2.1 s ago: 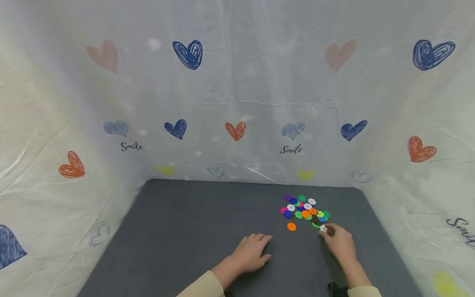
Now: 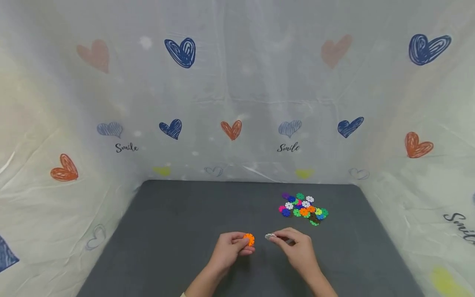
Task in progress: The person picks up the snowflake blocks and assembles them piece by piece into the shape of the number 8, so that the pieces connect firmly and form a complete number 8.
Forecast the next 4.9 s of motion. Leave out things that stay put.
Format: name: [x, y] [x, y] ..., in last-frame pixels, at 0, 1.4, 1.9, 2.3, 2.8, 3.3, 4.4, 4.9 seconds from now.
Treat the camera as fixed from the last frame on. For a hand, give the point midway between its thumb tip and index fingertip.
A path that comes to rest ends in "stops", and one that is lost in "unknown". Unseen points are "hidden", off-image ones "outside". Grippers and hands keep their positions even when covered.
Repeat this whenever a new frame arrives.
orange snowflake block: [250, 240] [242, 243] [235, 245] hidden hidden hidden hidden hidden
white snowflake block: [269, 236] [252, 241] [244, 244] [241, 240] [241, 239] [241, 239] [245, 232] [247, 229]
lime-yellow snowflake block: [318, 211] [318, 211] [318, 211] [318, 212] [317, 213] [316, 214] [256, 228] [254, 229]
left hand: [251, 238] [251, 244] [245, 243] [241, 240] [240, 238] [240, 238] [243, 231] [245, 231]
right hand: [270, 238] [273, 229] [318, 209] [316, 213] [318, 214] [318, 218] [254, 226] [252, 228]

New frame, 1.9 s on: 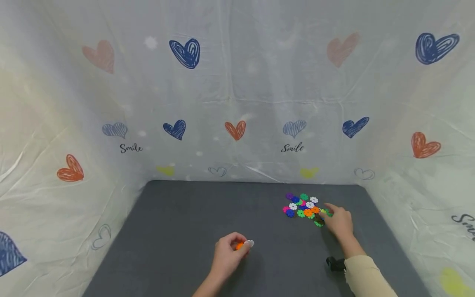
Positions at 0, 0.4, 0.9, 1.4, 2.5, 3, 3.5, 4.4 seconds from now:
orange snowflake block: [240, 246] hidden hidden hidden hidden hidden hidden [251, 252]
white snowflake block: [249, 244] [245, 240] [245, 240] [245, 240] [249, 232] [251, 229] [250, 231] [255, 243]
lime-yellow snowflake block: [324, 211] [322, 213] [322, 213] [321, 215] [260, 229] [259, 230] [259, 229] [259, 237]
left hand: [249, 243] [245, 241] [244, 239] [244, 239] [247, 232] [250, 232] [249, 233] [256, 236]
right hand: [322, 209] [321, 213] [323, 214] [323, 219] [258, 227] [257, 228] [256, 227] [263, 226]

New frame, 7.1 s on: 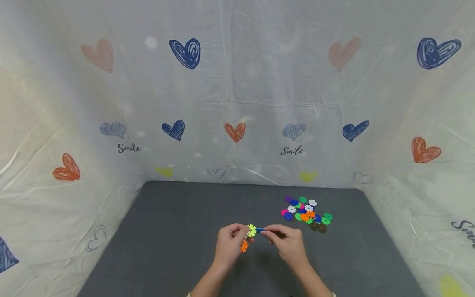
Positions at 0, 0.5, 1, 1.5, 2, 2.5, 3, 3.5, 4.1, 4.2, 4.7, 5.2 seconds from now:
orange snowflake block: [244, 246] [246, 251] [252, 259] [248, 257] [247, 260] [243, 253] [243, 252] [243, 255] [248, 255] stops
white snowflake block: [246, 238] [249, 242] [252, 250] [248, 247] [249, 250] [244, 244] [244, 244] [245, 246] [250, 248] stops
lime-yellow snowflake block: [252, 230] [255, 237] [254, 241] [250, 240] [250, 240] [248, 236] [249, 236] [250, 237] stops
teal snowflake block: [327, 217] [327, 217] [327, 217] [328, 217] [326, 219] [306, 214] [268, 228] [264, 228] [265, 228] [266, 228] [272, 228] [267, 230]
left hand: [249, 230] [253, 234] [256, 235] [253, 233] [254, 236] [251, 230] [251, 229] [253, 232] [257, 236] stops
right hand: [261, 232] [262, 237] [279, 224] [325, 215] [326, 221] [301, 214] [266, 225] [262, 225] [265, 225] [266, 225] [273, 225] [266, 227]

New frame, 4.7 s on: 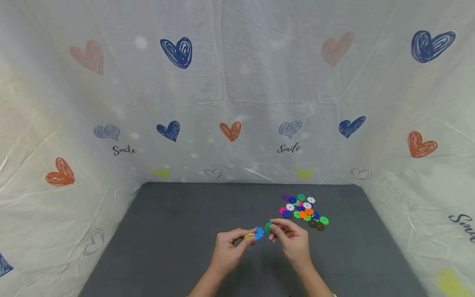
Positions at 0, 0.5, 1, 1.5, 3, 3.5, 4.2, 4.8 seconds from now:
orange snowflake block: [245, 253] [245, 253] [251, 260] [255, 268] [239, 260] [239, 262] [241, 265] [240, 267]
white snowflake block: [248, 248] [248, 248] [253, 251] [253, 260] [238, 251] [239, 253] stops
lime-yellow snowflake block: [250, 236] [250, 236] [255, 242] [252, 251] [239, 242] [241, 243] [243, 245] [243, 247]
light blue snowflake block: [259, 233] [259, 234] [260, 237] [254, 242] [242, 234] [245, 236] [246, 238] [247, 240]
teal snowflake block: [269, 228] [263, 229] [266, 231] [259, 235] [247, 227] [250, 230] [251, 232] [254, 234]
green snowflake block: [324, 220] [324, 220] [324, 220] [324, 220] [269, 226] [259, 230] [260, 231] [262, 233]
left hand: [255, 235] [255, 237] [257, 237] [255, 234] [244, 227] [248, 229] [249, 230] [251, 233]
right hand: [270, 224] [264, 227] [265, 228] [265, 229] [271, 228] [260, 231] [263, 236] [263, 236]

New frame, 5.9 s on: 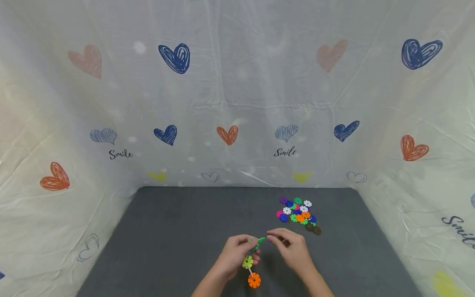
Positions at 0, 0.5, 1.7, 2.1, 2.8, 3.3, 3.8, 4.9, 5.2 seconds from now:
orange snowflake block: [255, 280] [249, 270] [249, 273] [249, 275] [240, 274] [249, 273] [268, 283] [266, 272] [259, 274]
white snowflake block: [251, 271] [244, 262] [243, 265] [245, 266] [238, 267] [246, 264] [261, 277] [259, 270] [252, 270]
lime-yellow snowflake block: [248, 262] [240, 254] [240, 256] [240, 257] [239, 258] [244, 255] [254, 270] [250, 266] [244, 265]
light blue snowflake block: [243, 244] [241, 245] [242, 246] [243, 247] [242, 249] [246, 247] [253, 260] [246, 257] [241, 255]
teal snowflake block: [257, 247] [245, 238] [246, 239] [248, 240] [247, 244] [250, 240] [253, 250] [243, 249] [241, 246]
green snowflake block: [261, 240] [249, 231] [251, 233] [253, 234] [254, 239] [256, 233] [256, 242] [245, 239] [243, 236]
brown snowflake block: [317, 231] [315, 230] [273, 234] [262, 232] [262, 237] [263, 230] [260, 236] [247, 233] [246, 230]
green snowflake block: hidden hidden [313, 227] [313, 227] [313, 227] [313, 227] [313, 227] [311, 229] [297, 228]
left hand: [258, 241] [246, 232] [247, 233] [248, 234] [250, 237] [252, 232] [256, 236] [246, 233] [245, 230]
right hand: [268, 236] [310, 231] [272, 230] [260, 228] [259, 232] [263, 225] [262, 231] [312, 233] [297, 231]

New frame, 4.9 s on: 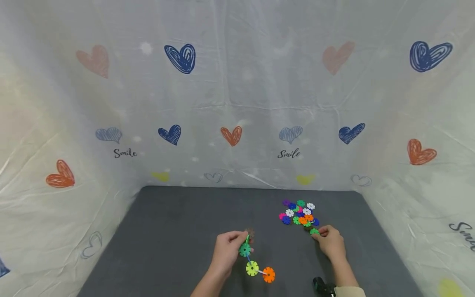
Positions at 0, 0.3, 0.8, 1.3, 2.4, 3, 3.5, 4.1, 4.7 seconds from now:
orange snowflake block: [269, 275] [261, 276] [257, 285] [256, 288] [264, 273] [261, 279] [259, 280] [257, 283] [276, 279]
white snowflake block: [261, 272] [254, 271] [251, 279] [251, 281] [256, 270] [254, 273] [253, 275] [251, 277] [270, 279]
lime-yellow snowflake block: [252, 268] [246, 266] [243, 270] [243, 272] [247, 266] [245, 268] [245, 269] [243, 270] [262, 278]
light blue snowflake block: [249, 259] [244, 256] [243, 259] [244, 262] [242, 257] [243, 257] [243, 259] [242, 259] [257, 270]
teal snowflake block: [245, 250] [244, 247] [246, 250] [247, 252] [239, 248] [241, 249] [244, 250] [244, 250] [253, 262]
green snowflake block: [247, 240] [246, 238] [249, 241] [250, 244] [242, 239] [245, 239] [245, 241] [246, 241] [255, 250]
brown snowflake block: [249, 234] [249, 232] [253, 235] [255, 238] [245, 232] [249, 234] [250, 235] [251, 236] [258, 245]
green snowflake block: [314, 232] [300, 230] [265, 234] [263, 237] [252, 228] [256, 231] [257, 231] [258, 233] [264, 238]
brown snowflake block: [308, 229] [308, 229] [308, 229] [308, 229] [307, 231] [283, 232] [267, 230] [268, 233] [270, 234]
left hand: [248, 234] [247, 231] [251, 234] [253, 237] [243, 233] [247, 234] [248, 233] [249, 236] [257, 240]
right hand: [315, 235] [300, 234] [265, 236] [263, 240] [306, 233] [278, 229] [264, 227] stops

